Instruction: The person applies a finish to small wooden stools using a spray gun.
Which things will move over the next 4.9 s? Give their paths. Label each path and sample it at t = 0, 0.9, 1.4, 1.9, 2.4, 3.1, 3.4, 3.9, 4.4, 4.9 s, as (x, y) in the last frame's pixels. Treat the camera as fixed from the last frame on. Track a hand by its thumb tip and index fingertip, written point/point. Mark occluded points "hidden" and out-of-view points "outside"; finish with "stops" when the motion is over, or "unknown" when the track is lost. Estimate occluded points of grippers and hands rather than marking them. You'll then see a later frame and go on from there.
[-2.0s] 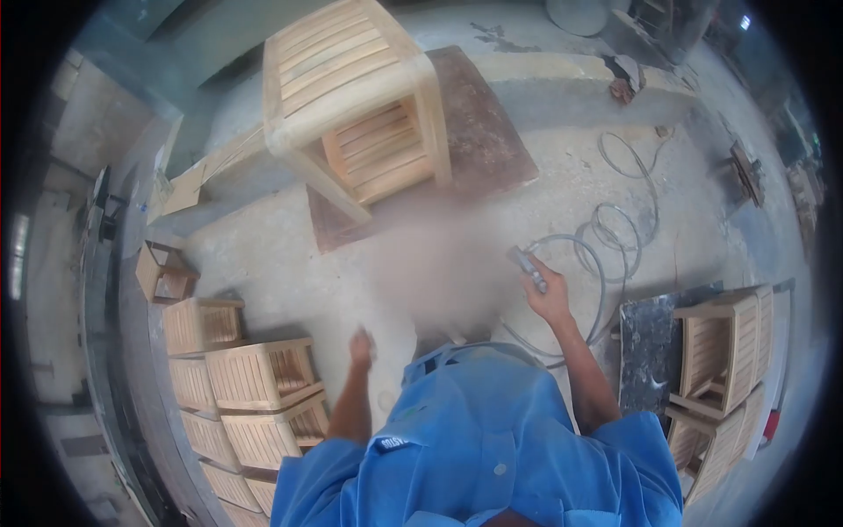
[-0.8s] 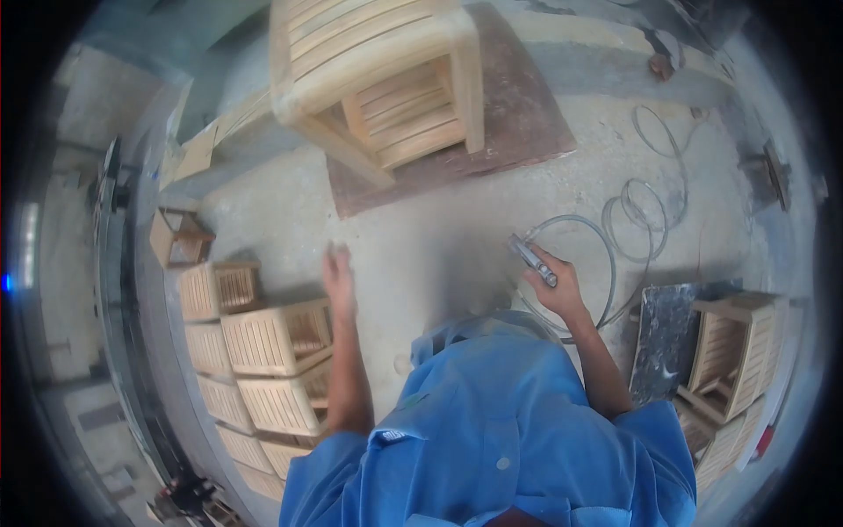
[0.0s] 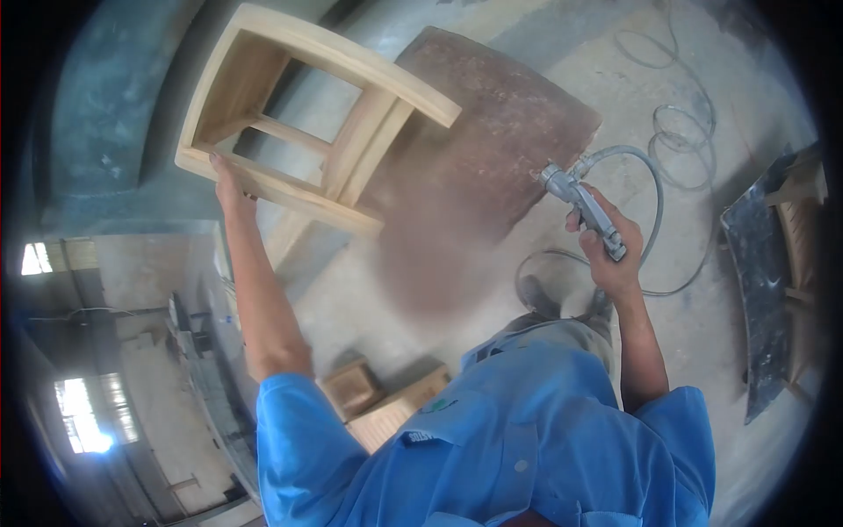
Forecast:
small slatted wooden stool: (300, 121) (336, 86) (326, 83) (315, 98) (306, 95) (277, 98) (269, 99) (260, 92) (251, 81) (270, 50)
metal spray gun with hose: (582, 208) (514, 152) (468, 151) (433, 161) (412, 154) (407, 120) (388, 136) (403, 100) (411, 72) (341, 6)
left hand: (219, 155)/(236, 164) (284, 128)/(279, 147) (268, 120)/(265, 137) (265, 136)/(261, 149) (262, 136)/(260, 146) (253, 141)/(250, 148) (250, 145)/(249, 148) (245, 140)/(244, 147) (242, 140)/(242, 148) (255, 137)/(253, 146)
right hand: (577, 227)/(582, 188) (506, 170)/(508, 144) (467, 165)/(464, 140) (431, 168)/(429, 149) (408, 161)/(409, 143) (397, 130)/(400, 124) (382, 140)/(387, 135) (393, 103)/(399, 114) (399, 75)/(405, 83) (336, 9)/(343, 7)

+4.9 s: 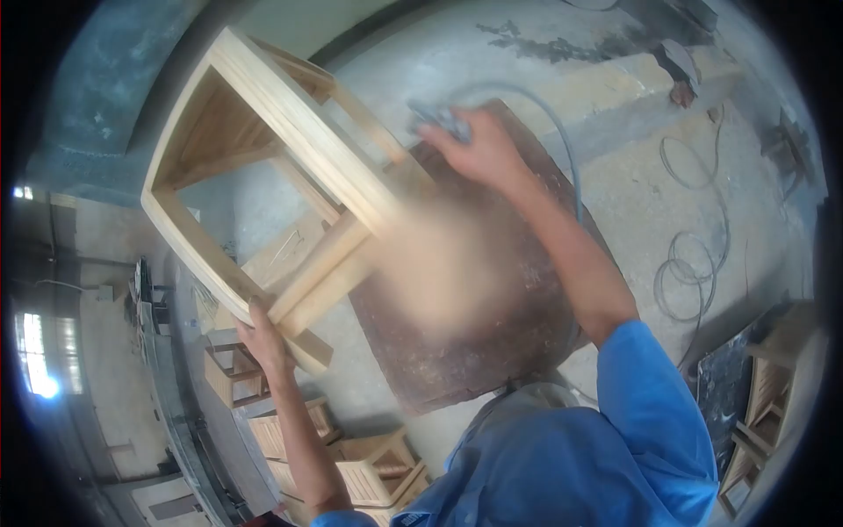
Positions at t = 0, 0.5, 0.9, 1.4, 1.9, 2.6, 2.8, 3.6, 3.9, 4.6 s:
small slatted wooden stool: (290, 184) (276, 224) (284, 247) (257, 206) (210, 252) (220, 261) (222, 254) (307, 279) (339, 275) (341, 301)
metal spray gun with hose: (440, 120) (373, 147) (408, 171) (335, 338) (203, 326) (184, 371) (205, 377) (320, 488) (398, 523) (483, 470)
left hand: (253, 298)/(248, 289) (255, 326)/(247, 314) (259, 331)/(251, 318) (226, 286)/(225, 276) (214, 317)/(213, 301) (221, 324)/(216, 307) (222, 320)/(218, 302) (254, 340)/(274, 321) (280, 353)/(296, 328) (297, 386)/(302, 359)
right hand: (431, 131)/(440, 116) (344, 154)/(359, 154) (380, 177)/(394, 180) (321, 362)/(322, 300) (197, 345)/(204, 303) (184, 387)/(180, 352) (199, 384)/(200, 357) (319, 496)/(310, 471) outside/(410, 509) (471, 483)/(478, 454)

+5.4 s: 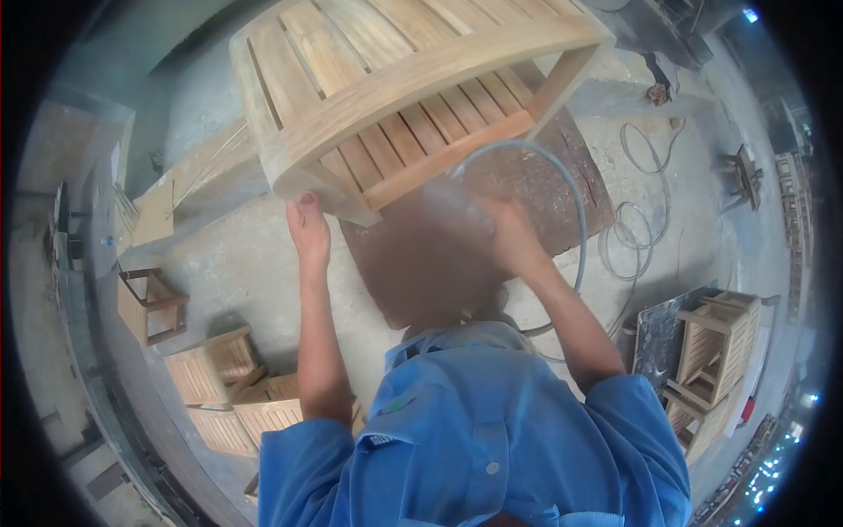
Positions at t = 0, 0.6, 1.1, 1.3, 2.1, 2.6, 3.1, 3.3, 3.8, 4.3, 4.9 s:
small slatted wooden stool: (408, 99) (409, 104) (395, 72) (380, 57) (372, 37) (380, 48) (366, 43) (368, 40) (398, 73) (421, 56) (481, 85)
metal spray gun with hose: (458, 208) (577, 192) (566, 156) (579, 191) (626, 130) (698, 84) (635, 216) (615, 201) (566, 197) (605, 234) (726, 261)
left hand: (303, 192)/(313, 194) (299, 202)/(310, 205) (287, 173)/(296, 166) (243, 111)/(257, 112) (223, 60)/(237, 79) (237, 50)/(243, 69) (238, 30)/(245, 53) (239, 41)/(223, 54) outside (452, 36)/outside (521, 171)/(506, 149)
right hand: (446, 226)/(452, 190) (560, 203)/(560, 202) (557, 171)/(561, 138) (570, 208)/(573, 175) (620, 147)/(621, 118) (693, 87)/(686, 68) (628, 216)/(615, 219) (618, 211)/(602, 204) (570, 224)/(558, 179) (605, 253)/(600, 224) (729, 284)/(720, 251)

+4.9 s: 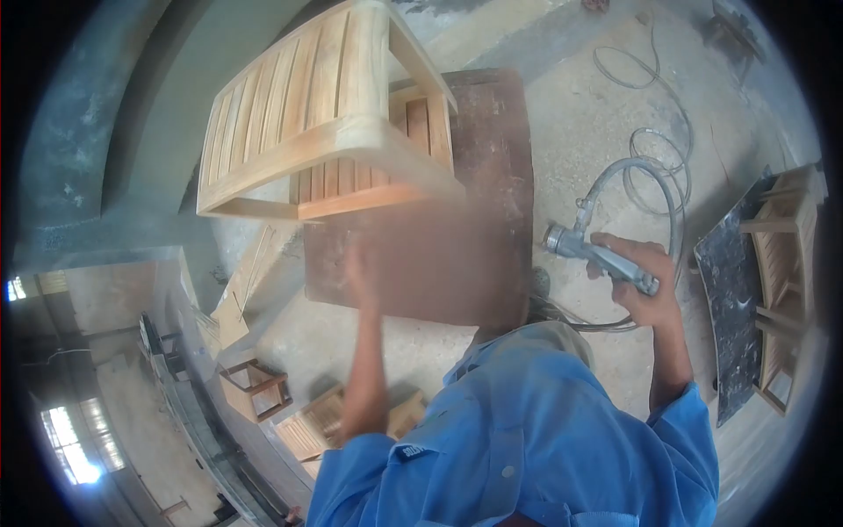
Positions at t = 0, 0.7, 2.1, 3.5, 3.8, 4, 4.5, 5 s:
small slatted wooden stool: (329, 125) (329, 125) (329, 125) (363, 120) (340, 90) (310, 79) (290, 68) (275, 61)
metal spray gun with hose: (601, 258) (753, 239) (520, 396) (642, 318) (608, 315) (505, 345) (541, 274) (477, 205)
brown square turntable board: (421, 204) (442, 217) (426, 200) stops
left hand: (366, 245)/(354, 231) (410, 250)/(416, 237) (435, 436)/(440, 427) (323, 221)/(321, 215) (241, 144)/(254, 150) (206, 123)/(229, 134) (186, 100)/(208, 116) (187, 90)/(197, 101)
right hand: (606, 299)/(595, 241) (769, 286)/(747, 212) (517, 408)/(514, 385) (623, 347)/(650, 303) (585, 342)/(618, 296) (491, 370)/(508, 325) (510, 314)/(535, 256) (466, 238)/(475, 173)

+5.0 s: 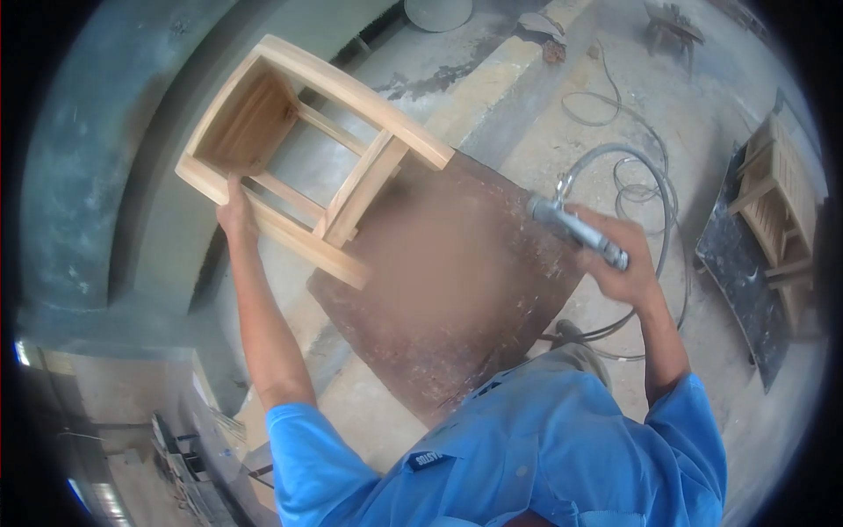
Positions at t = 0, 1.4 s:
small slatted wooden stool: (306, 152) (345, 100)
metal spray gun with hose: (577, 229) (401, 40)
left hand: (236, 172)/(239, 188) (266, 148)/(263, 166)
right hand: (575, 255)/(569, 207) (401, 43)/(395, 40)

